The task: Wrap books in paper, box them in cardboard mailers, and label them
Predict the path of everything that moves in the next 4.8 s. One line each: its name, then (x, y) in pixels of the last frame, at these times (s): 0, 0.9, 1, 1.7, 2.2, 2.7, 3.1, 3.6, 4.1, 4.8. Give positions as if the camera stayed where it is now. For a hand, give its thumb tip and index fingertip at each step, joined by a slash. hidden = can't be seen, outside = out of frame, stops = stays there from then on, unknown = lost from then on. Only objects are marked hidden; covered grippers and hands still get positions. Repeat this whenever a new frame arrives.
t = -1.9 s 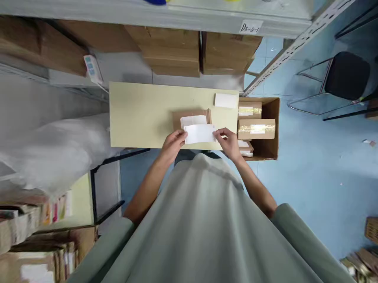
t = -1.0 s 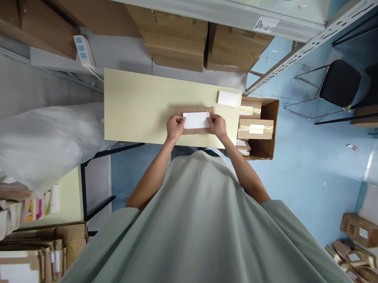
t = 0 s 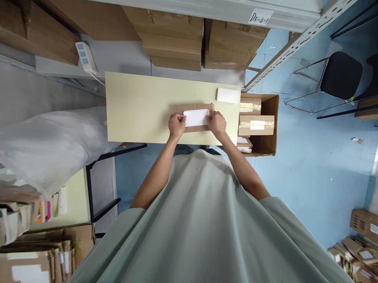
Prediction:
white shipping label: (197, 118) (195, 118) (195, 117) (195, 118) (193, 117) (192, 118) (195, 118) (196, 117) (206, 133) hidden
brown cardboard mailer: (194, 118) (194, 118) (194, 118) (194, 118) (194, 118) (194, 118) (193, 118) (195, 118) (205, 132) (217, 141)
left hand: (184, 117)/(183, 118) (184, 116)/(183, 119) (184, 116)/(183, 119) (183, 118)/(184, 120) (186, 126)/(182, 123) (188, 128)/(181, 121) (186, 128)/(181, 121) (186, 127)/(173, 118) (196, 144)/(185, 134) (209, 146)/(207, 141)
right hand: (209, 116)/(210, 117) (196, 122)/(196, 123) (196, 119)/(196, 120) (186, 114)/(191, 118) (185, 122)/(192, 125) (187, 115)/(191, 119) (207, 117)/(210, 122) (210, 111)/(213, 116) unknown

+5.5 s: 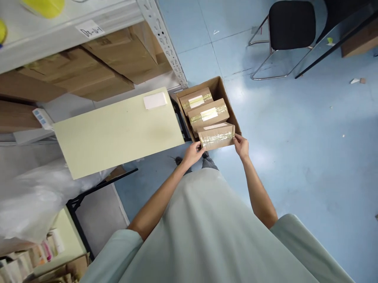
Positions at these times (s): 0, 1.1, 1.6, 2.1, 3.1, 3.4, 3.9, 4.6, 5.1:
brown cardboard mailer: (217, 138) (225, 135) stops
left hand: (204, 148)/(204, 143) (203, 142)/(203, 140) (155, 157)/(162, 151) (63, 235)/(81, 220) outside outside outside outside outside
right hand: (233, 136)/(230, 134) (223, 130)/(224, 131) unknown

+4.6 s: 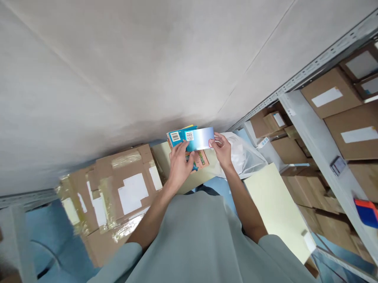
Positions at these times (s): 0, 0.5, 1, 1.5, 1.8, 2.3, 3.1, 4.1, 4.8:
small blue cartoon book: (200, 139) (246, 170) (285, 196) (312, 201) (312, 206) (311, 207) (311, 206) (310, 209) (301, 203)
left hand: (192, 152)/(191, 142) (235, 166)/(234, 155) (289, 201)/(277, 198) (320, 213)/(314, 209) (322, 221)/(319, 212) (328, 212)/(316, 202) (329, 210)/(322, 205) (334, 215)/(318, 211) (324, 213)/(316, 206)
right hand: (209, 139)/(212, 133) (264, 168)/(264, 160) (316, 201)/(306, 192) (331, 216)/(316, 207) (334, 219)/(318, 212) (340, 225)/(326, 218) (338, 222)/(329, 217) (349, 228)/(331, 233) (329, 221)/(319, 215)

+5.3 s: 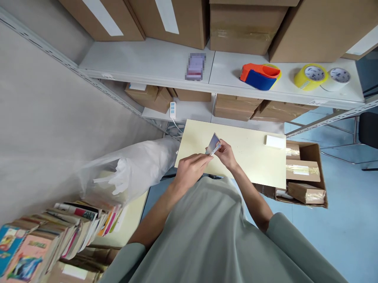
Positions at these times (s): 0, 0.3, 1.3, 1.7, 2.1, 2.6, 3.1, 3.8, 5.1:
small blue cartoon book: (213, 145) (211, 146) (190, 144) (205, 155) (197, 143) (189, 130) stops
white wrapping sheet: hidden hidden hidden hidden hidden hidden hidden (127, 181) (33, 207)
left hand: (208, 159)/(213, 160) (208, 155)/(207, 150) (197, 146)/(196, 143) (201, 152)/(198, 154) (191, 144)/(190, 141) (177, 150)/(178, 147) (128, 172)/(137, 168) (114, 181)/(121, 178) (15, 208)/(28, 204)
right hand: (208, 149)/(213, 147) (209, 148)/(211, 145) (192, 153)/(191, 156) (209, 151)/(211, 153) (199, 141)/(202, 142) (193, 140)/(195, 140) (148, 158)/(154, 156) (85, 191)/(88, 191) (15, 196)/(48, 188)

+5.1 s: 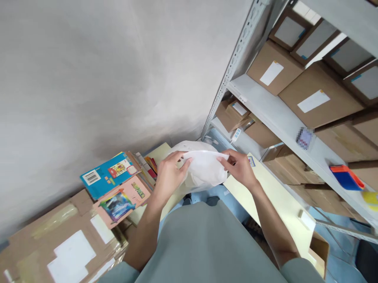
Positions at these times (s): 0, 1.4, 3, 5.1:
white wrapping sheet: (205, 167) (299, 203) (286, 200) (261, 200)
left hand: (191, 158)/(191, 158) (284, 186)/(272, 180) (282, 185)/(272, 186) unknown
right hand: (217, 157)/(220, 161) (326, 213)/(317, 215) (278, 194)/(272, 195) (303, 236)/(303, 238)

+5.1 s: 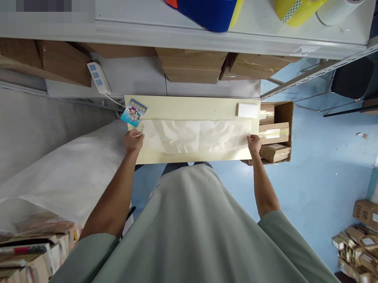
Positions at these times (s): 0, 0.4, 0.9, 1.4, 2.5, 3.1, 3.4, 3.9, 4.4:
white wrapping sheet: (195, 137) (198, 136) (198, 139) (190, 124) (193, 137) (190, 138) stops
right hand: (248, 135)/(249, 136) (227, 127)/(227, 120) (232, 131)/(232, 130) (245, 134)/(243, 133) (200, 141)/(202, 131) (223, 139)/(231, 128) (227, 139)/(235, 129) (201, 141)/(210, 127) (138, 140)/(139, 128)

